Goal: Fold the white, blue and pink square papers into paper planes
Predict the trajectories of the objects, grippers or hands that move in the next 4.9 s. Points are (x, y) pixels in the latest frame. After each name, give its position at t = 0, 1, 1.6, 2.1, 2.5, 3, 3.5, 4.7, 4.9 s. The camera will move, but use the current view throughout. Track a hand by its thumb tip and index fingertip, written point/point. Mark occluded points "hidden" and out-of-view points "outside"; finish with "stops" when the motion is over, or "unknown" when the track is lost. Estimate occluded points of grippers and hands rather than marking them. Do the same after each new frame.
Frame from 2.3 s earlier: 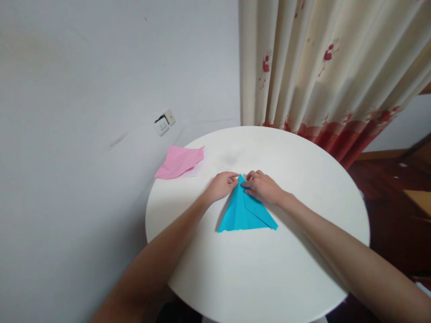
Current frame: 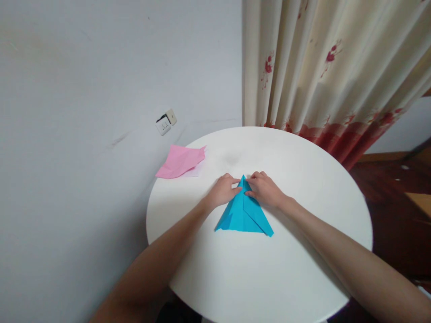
left hand: (240, 187)/(242, 181) (242, 190)/(244, 180) (242, 202)/(247, 189) (241, 216)/(246, 190) unknown

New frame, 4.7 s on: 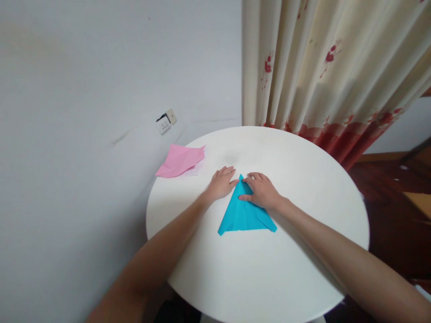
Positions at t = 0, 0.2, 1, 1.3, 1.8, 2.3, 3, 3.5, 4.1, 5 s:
blue folded paper: (244, 211) (244, 211) (242, 217) (244, 219) (247, 221) (247, 222) (249, 221) stops
left hand: (239, 181)/(237, 171) (241, 187)/(240, 175) (239, 191)/(238, 188) (240, 196)/(238, 187) (243, 196)/(240, 186) (245, 194)/(243, 182) (234, 169)/(236, 171) (235, 171)/(237, 172) (238, 172)/(240, 173) (245, 191)/(246, 176)
right hand: (240, 198)/(243, 180) (240, 197)/(243, 179) (243, 197)/(247, 189) (246, 192)/(248, 193) (248, 194)/(248, 188) (248, 193)/(247, 190) (240, 189)/(246, 191) (243, 196)/(247, 189) (244, 196)/(246, 188) (250, 190)/(248, 186)

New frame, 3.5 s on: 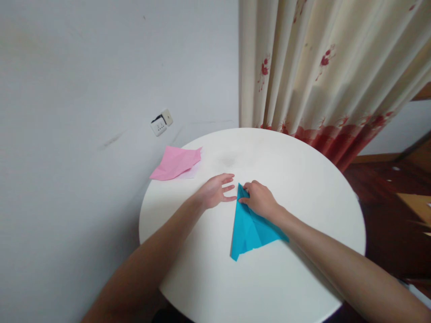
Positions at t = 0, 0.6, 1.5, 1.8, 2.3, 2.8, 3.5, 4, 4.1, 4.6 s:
blue folded paper: (251, 226) (252, 226) (249, 226) (246, 216) (247, 218) (244, 220) (243, 221) (242, 221) (243, 221) (240, 225)
left hand: (232, 175)/(234, 176) (235, 176)/(237, 177) (243, 195)/(243, 180) (244, 187)/(242, 176) (244, 181)/(242, 185) (242, 178)/(244, 181) (238, 173)/(242, 180) (240, 175)/(241, 179) (237, 172)/(242, 178) (239, 175)/(238, 181)
right hand: (241, 200)/(244, 193) (241, 201)/(244, 192) (247, 194)/(246, 190) (245, 184)/(248, 188) (242, 179)/(244, 186) (238, 189)/(241, 195) (238, 191)/(240, 196) (237, 191)/(238, 195) (237, 191)/(238, 195) (237, 194)/(238, 199)

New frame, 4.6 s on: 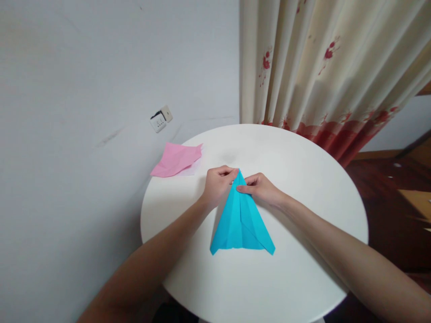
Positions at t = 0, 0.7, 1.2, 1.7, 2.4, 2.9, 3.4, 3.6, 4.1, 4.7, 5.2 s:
blue folded paper: (241, 221) (241, 221) (242, 213) (239, 192) (242, 191) (243, 192) (245, 195) (244, 199) (249, 214) (252, 212) (252, 212)
left hand: (240, 170)/(239, 176) (247, 177)/(246, 178) (241, 171)/(244, 176) (242, 178)/(238, 181) (243, 175)/(244, 179) (244, 170)/(247, 172) (236, 167)/(243, 165) (233, 164)/(239, 165) (217, 155)/(225, 157) (239, 170)/(244, 172) (224, 159)/(229, 162)
right hand: (238, 189)/(239, 194) (237, 189)/(241, 194) (240, 184)/(241, 188) (243, 178)/(250, 185) (246, 178)/(251, 177) (243, 175)/(238, 175) (237, 181)/(245, 187) (236, 186)/(243, 191) (233, 195)/(245, 200) (239, 179)/(239, 185) (240, 179)/(241, 184)

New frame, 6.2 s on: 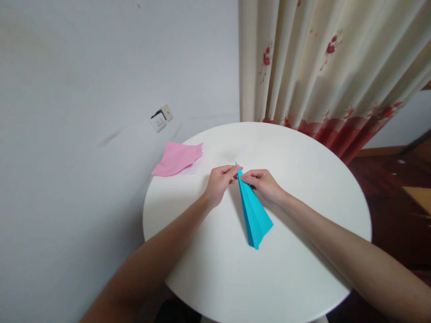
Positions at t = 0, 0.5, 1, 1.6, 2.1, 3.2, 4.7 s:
blue folded paper: (253, 213) (254, 215) (248, 207) (220, 179) (248, 198) (244, 198) (223, 177)
left hand: (239, 166)/(243, 169) (236, 167)/(239, 167) (240, 168)/(241, 173) (204, 150)/(204, 152) (241, 169)/(243, 175) (238, 168)/(237, 173) (205, 148)/(206, 152)
right hand: (240, 178)/(241, 184) (239, 181)/(242, 187) (239, 179)/(243, 186) (244, 178)/(251, 189) (238, 181)/(241, 188) (234, 197)/(243, 197) (255, 170)/(256, 180)

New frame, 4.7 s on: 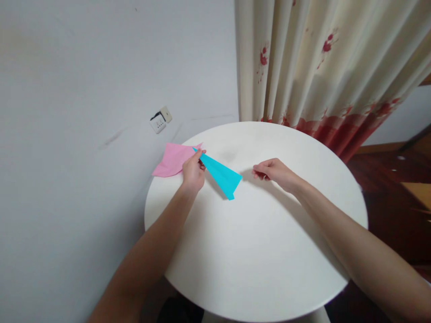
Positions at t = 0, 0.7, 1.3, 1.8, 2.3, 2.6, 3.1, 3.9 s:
blue folded paper: (221, 176) (247, 205) (247, 194) (246, 190) (228, 167) (227, 167) (232, 164) (226, 156)
left hand: (203, 148)/(204, 152) (217, 154)/(220, 158) (240, 169)/(240, 176) (243, 171)/(242, 176) (218, 154)/(216, 159) (216, 153)/(214, 157) (225, 159)/(227, 165) (226, 158)/(226, 165)
right hand: (251, 168)/(253, 178) (238, 180)/(243, 187) (238, 177)/(242, 183) (235, 185)/(243, 188) (238, 188)/(242, 191) (242, 170)/(238, 179) (234, 179)/(236, 183) (256, 155)/(247, 166)

